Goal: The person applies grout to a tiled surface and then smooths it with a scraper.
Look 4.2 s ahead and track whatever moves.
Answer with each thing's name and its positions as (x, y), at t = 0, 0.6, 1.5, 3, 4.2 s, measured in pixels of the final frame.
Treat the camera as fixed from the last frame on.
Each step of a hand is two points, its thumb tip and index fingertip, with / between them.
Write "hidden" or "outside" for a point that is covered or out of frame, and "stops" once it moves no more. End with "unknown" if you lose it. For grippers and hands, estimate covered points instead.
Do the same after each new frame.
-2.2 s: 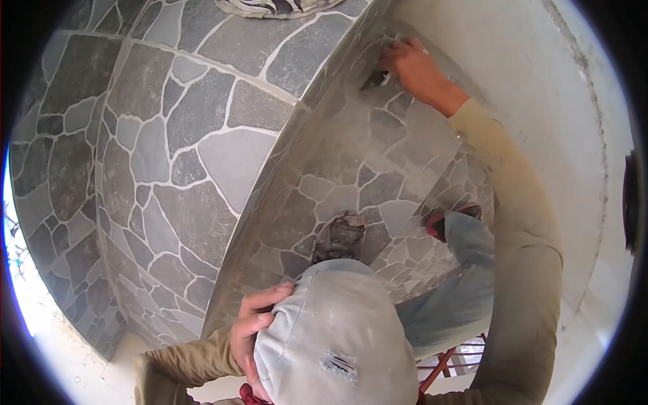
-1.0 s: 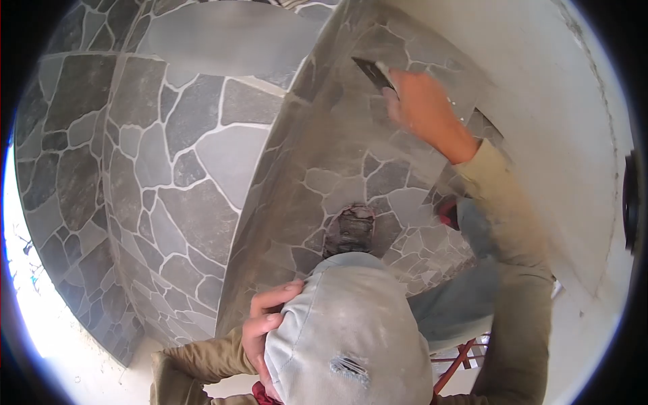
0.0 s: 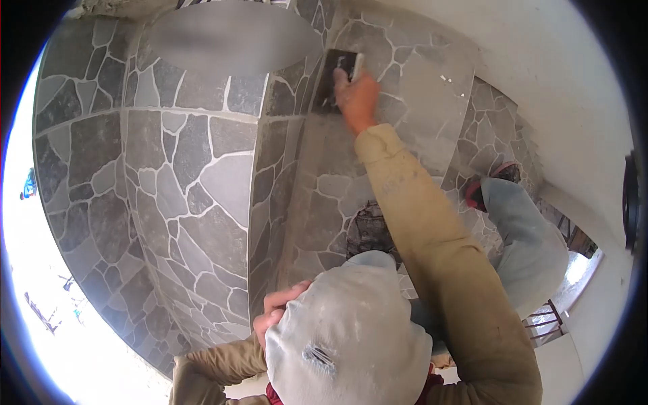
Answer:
black scraper with white handle: (337, 81) (331, 116) (349, 56) (361, 25) (347, 72)
left hand: (294, 340)/(283, 313) (284, 338)/(277, 314) (283, 350)/(276, 307) (277, 362)/(274, 299) (270, 379)/(270, 305)
right hand: (337, 76)/(348, 80) (331, 107)/(337, 105) (347, 45)/(359, 49) (353, 16)/(367, 16) (342, 65)/(354, 66)

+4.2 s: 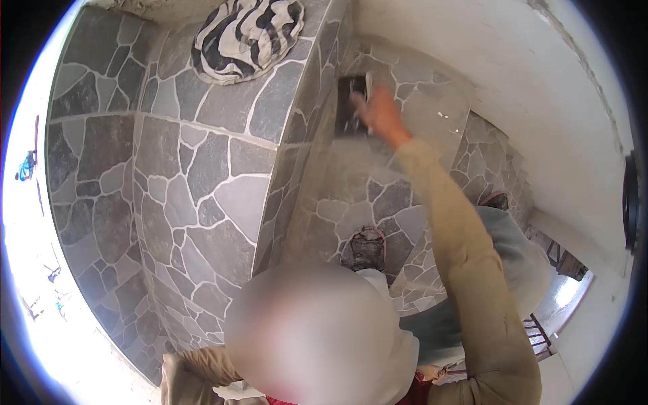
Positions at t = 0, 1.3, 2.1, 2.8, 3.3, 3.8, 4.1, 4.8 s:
black scraper with white handle: (353, 104) (328, 139) (338, 115) (338, 118) (338, 115) (348, 87) (351, 73) (360, 60)
left hand: (276, 380)/(280, 312) (291, 338)/(284, 319) (293, 335)/(284, 317) (299, 330)/(288, 311) (295, 332)/(286, 313) (292, 328)/(282, 310) (284, 332)/(279, 310) (285, 329)/(299, 292)
right hand: (350, 98)/(360, 99) (326, 128)/(332, 138) (334, 108)/(338, 116) (334, 112)/(337, 120) (336, 108)/(338, 118) (347, 77)/(352, 88) (349, 62)/(354, 73) (357, 50)/(361, 59)

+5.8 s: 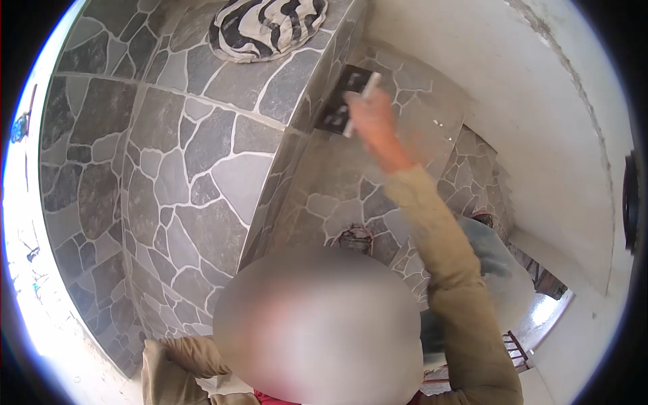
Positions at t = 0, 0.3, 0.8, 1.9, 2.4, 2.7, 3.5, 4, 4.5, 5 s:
black scraper with white handle: (346, 99) (341, 97) (338, 108) (383, 112) (358, 148) (482, 159) (399, 79) (443, 59) (472, 71) (497, 85)
left hand: (274, 377)/(287, 306) (274, 385)/(283, 312) (269, 373)/(281, 309) (293, 354)/(294, 304) (294, 377)/(288, 314) (290, 376)/(294, 302) (274, 388)/(274, 307) (277, 386)/(280, 307) (268, 315)/(275, 286) (318, 378)/(300, 309)
right hand: (353, 91)/(355, 103) (339, 93)/(342, 101) (334, 103)/(333, 113) (390, 110)/(397, 109) (367, 148)/(373, 141) (480, 153)/(483, 154) (407, 72)/(412, 81) (455, 76)/(452, 68) (457, 89)/(456, 83) (511, 95)/(511, 89)

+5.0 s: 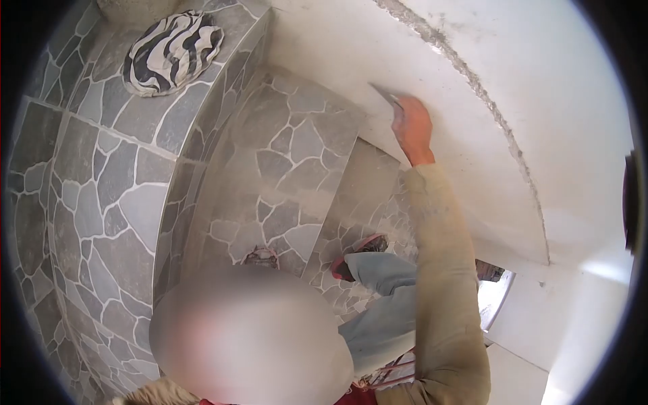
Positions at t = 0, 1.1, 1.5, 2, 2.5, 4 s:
black scraper with white handle: (388, 97) (417, 93) (400, 88) (362, 146) (354, 198) (326, 179)
left hand: (237, 387)/(204, 324) (231, 400)/(208, 320) (238, 396)/(214, 323) (226, 395)/(203, 318) (209, 393)/(194, 318) (135, 207)/(124, 162)
right hand: (403, 105)/(403, 99) (431, 100)/(437, 97) (410, 100)/(411, 94) (367, 144)/(359, 138) (365, 197)/(354, 192) (328, 182)/(331, 177)

